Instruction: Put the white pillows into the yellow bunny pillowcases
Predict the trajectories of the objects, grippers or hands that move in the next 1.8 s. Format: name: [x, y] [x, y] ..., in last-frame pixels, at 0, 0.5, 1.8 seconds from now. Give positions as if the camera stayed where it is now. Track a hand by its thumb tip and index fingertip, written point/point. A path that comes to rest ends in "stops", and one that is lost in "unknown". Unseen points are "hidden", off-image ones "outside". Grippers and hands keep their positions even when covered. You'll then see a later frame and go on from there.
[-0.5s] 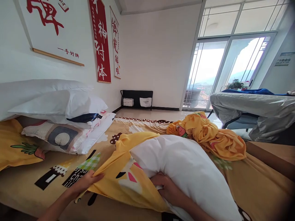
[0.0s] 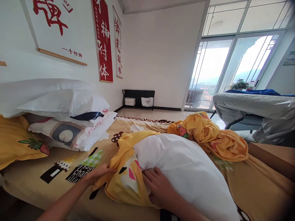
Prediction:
yellow bunny pillowcase: [127, 170] [133, 168] hidden
left hand: [118, 172]/[119, 171] [119, 158]/[123, 161] unknown
right hand: [148, 193]/[141, 178] [151, 171]/[145, 166] [150, 180]/[144, 172]

